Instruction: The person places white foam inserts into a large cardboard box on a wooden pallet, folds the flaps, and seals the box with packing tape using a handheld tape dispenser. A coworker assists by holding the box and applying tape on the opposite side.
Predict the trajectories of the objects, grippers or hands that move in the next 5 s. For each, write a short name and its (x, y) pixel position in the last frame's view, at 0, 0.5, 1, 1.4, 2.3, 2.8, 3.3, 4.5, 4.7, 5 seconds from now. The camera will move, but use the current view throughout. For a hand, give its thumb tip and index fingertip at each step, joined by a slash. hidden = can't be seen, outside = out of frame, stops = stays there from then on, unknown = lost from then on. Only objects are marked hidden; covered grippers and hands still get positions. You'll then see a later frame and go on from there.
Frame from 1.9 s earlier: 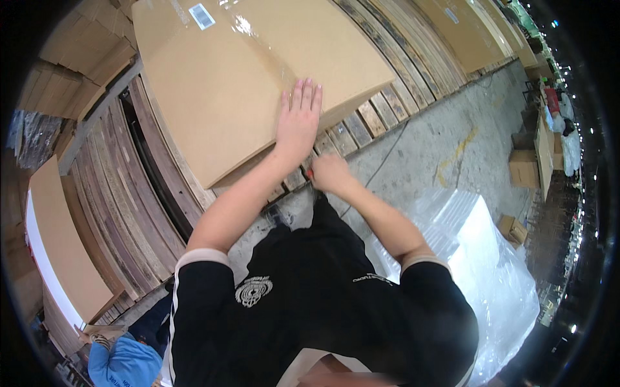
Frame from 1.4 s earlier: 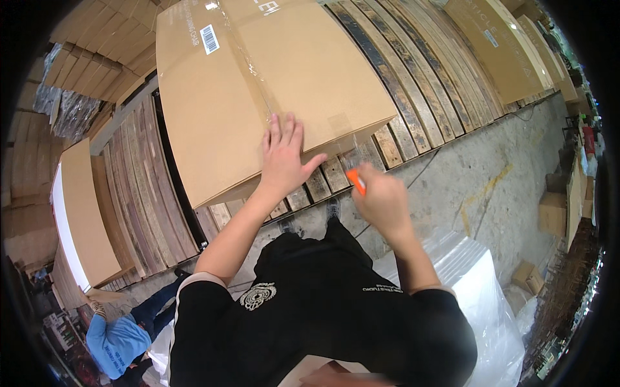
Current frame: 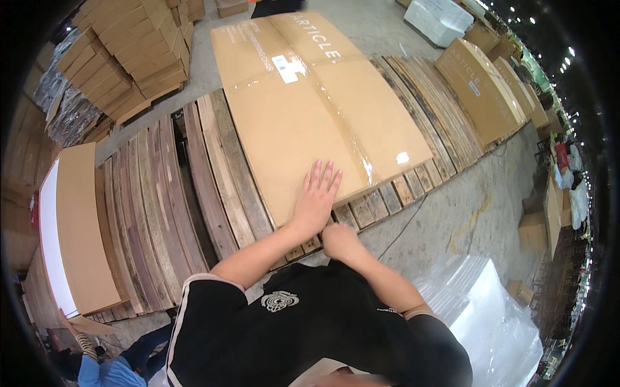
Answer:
orange handheld tape dispenser: (374, 207) (416, 175) (406, 167) (403, 168) (430, 154) (424, 160) (424, 161) (447, 146) (443, 149) (440, 169)
left hand: (328, 197)/(339, 170) (294, 173)/(291, 169) (362, 171)/(376, 173) (371, 168)/(377, 168) (253, 227)/(247, 227) (254, 224)/(223, 245) (241, 207)/(217, 228) (227, 217)/(201, 231) (246, 199)/(224, 189) (409, 171)/(414, 157)
right hand: (330, 242)/(330, 238) (425, 187)/(409, 172) (426, 168)/(418, 157) (421, 174)/(412, 158) (438, 158)/(429, 152) (435, 163)/(424, 157) (434, 163)/(425, 158) (452, 151)/(446, 145) (452, 153)/(446, 148) (446, 173)/(442, 171)

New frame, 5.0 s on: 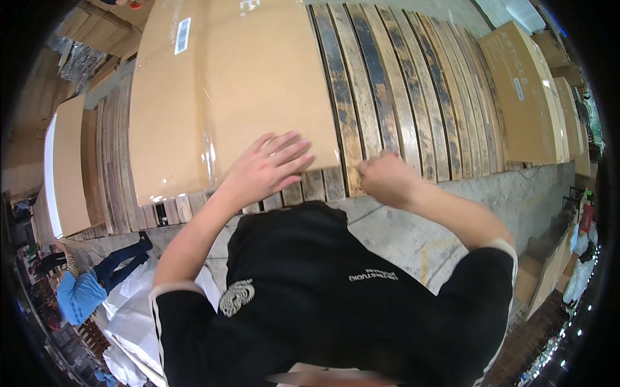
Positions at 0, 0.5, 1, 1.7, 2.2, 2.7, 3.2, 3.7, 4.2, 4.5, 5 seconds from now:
orange handheld tape dispenser: (366, 183) (360, 216) (397, 171) (300, 156) (307, 134) (225, 89) (167, 103) (160, 114) (162, 116) (164, 128) (165, 127)
left hand: (290, 176)/(302, 158) (331, 172)/(327, 169) (312, 171)/(322, 138) (125, 229)/(111, 230) (145, 177)/(133, 178) (143, 160)/(156, 176) (141, 168)/(150, 178) (138, 176)/(142, 180) (139, 176)/(146, 184) stops
right hand: (381, 191)/(375, 186) (367, 217)/(362, 212) (393, 184)/(390, 159) (322, 156)/(293, 132) (321, 126)/(300, 110) (247, 75)/(227, 74) (183, 103)/(174, 91) (172, 117)/(165, 100) (172, 121)/(165, 104) (172, 137)/(165, 125) (169, 141)/(162, 128)

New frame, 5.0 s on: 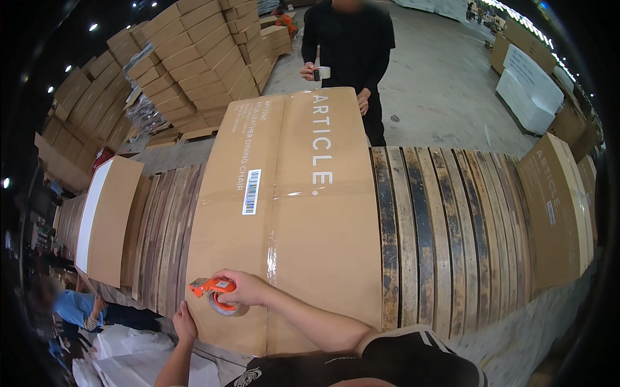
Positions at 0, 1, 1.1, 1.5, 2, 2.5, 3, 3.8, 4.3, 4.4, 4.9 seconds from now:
orange handheld tape dispenser: (220, 294) (209, 290) (208, 290) (210, 292) (214, 293) (215, 293) (216, 293) (233, 302) stops
red ribbon strip: hidden hidden hidden hidden hidden hidden hidden hidden (372, 104) (372, 104) (351, 102)
left hand: (182, 300)/(191, 307) (175, 295)/(182, 301) (175, 295)/(180, 301) (176, 296)/(183, 302) (175, 295)/(182, 300) (177, 296)/(184, 302) (181, 298)/(189, 301) (239, 301)/(218, 292) (413, 193)/(409, 186) (399, 159)/(397, 155) (341, 94)/(334, 92)
right hand: (222, 300)/(215, 281) (209, 298)/(204, 275) (208, 297)/(203, 275) (209, 296)/(205, 275) (213, 298)/(208, 278) (214, 298)/(208, 279) (219, 298)/(213, 279) (271, 288)/(276, 266) (442, 237)/(454, 229) (441, 239)/(454, 231) (445, 241)/(457, 233)

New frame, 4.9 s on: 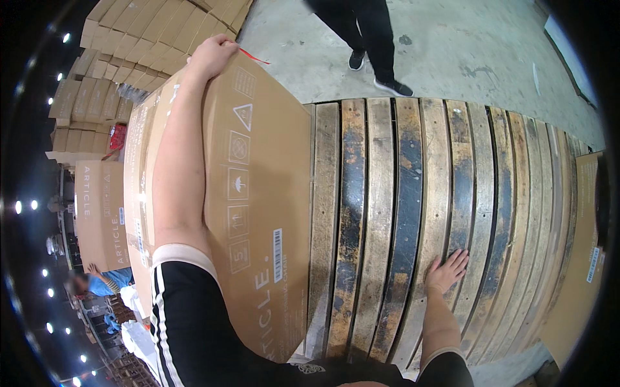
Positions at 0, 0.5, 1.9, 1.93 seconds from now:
red ribbon strip: (252, 55) (255, 58) (241, 34) (245, 33)
left hand: (236, 47)/(232, 45) (241, 41)/(236, 44) (231, 22)/(234, 30) (231, 22)/(233, 30)
right hand: (441, 256)/(463, 248) (445, 256)/(464, 249) (257, 27)/(258, 31) (259, 28)/(260, 32)

